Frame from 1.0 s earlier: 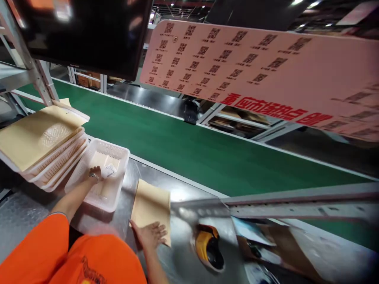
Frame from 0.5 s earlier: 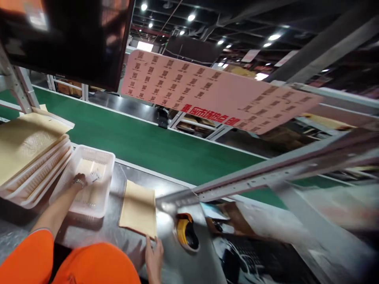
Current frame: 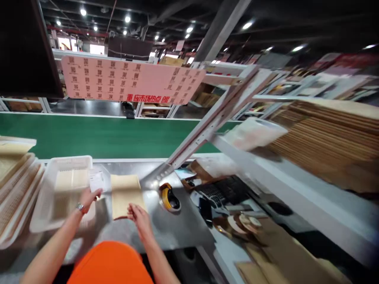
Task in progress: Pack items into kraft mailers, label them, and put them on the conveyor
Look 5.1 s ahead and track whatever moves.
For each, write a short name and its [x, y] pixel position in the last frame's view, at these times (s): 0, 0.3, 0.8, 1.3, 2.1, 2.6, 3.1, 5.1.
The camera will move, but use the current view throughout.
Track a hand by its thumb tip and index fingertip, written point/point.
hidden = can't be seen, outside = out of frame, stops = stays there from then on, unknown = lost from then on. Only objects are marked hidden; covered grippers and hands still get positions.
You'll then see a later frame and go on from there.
white shipping label: [100, 189] [121, 191] [123, 194] [125, 204] [162, 262] [168, 265] [174, 269] hidden
right hand: [132, 205]/[129, 208] [135, 203]/[129, 205] [135, 207]/[130, 208] [129, 216]/[126, 224] outside outside outside [120, 214]/[121, 200]

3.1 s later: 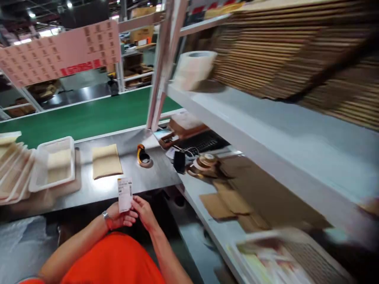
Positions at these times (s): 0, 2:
left hand: [133, 204]/[134, 208] [93, 187]/[94, 194]
right hand: [130, 202]/[129, 203] [104, 175]/[106, 166]

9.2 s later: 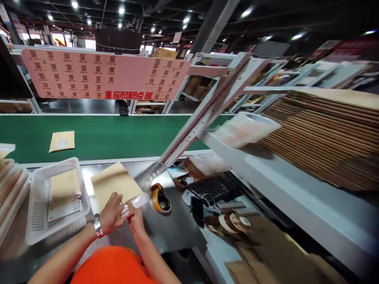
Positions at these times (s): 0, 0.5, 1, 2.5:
kraft mailer: [115, 186] [119, 196] [126, 193] [131, 206]
left hand: [124, 219]/[127, 212] [117, 214]/[121, 199] [114, 196]/[121, 183] [121, 216]/[125, 201]
right hand: [128, 201]/[129, 207] [126, 206]/[125, 209] [129, 195]/[129, 197] [142, 203]/[144, 210]

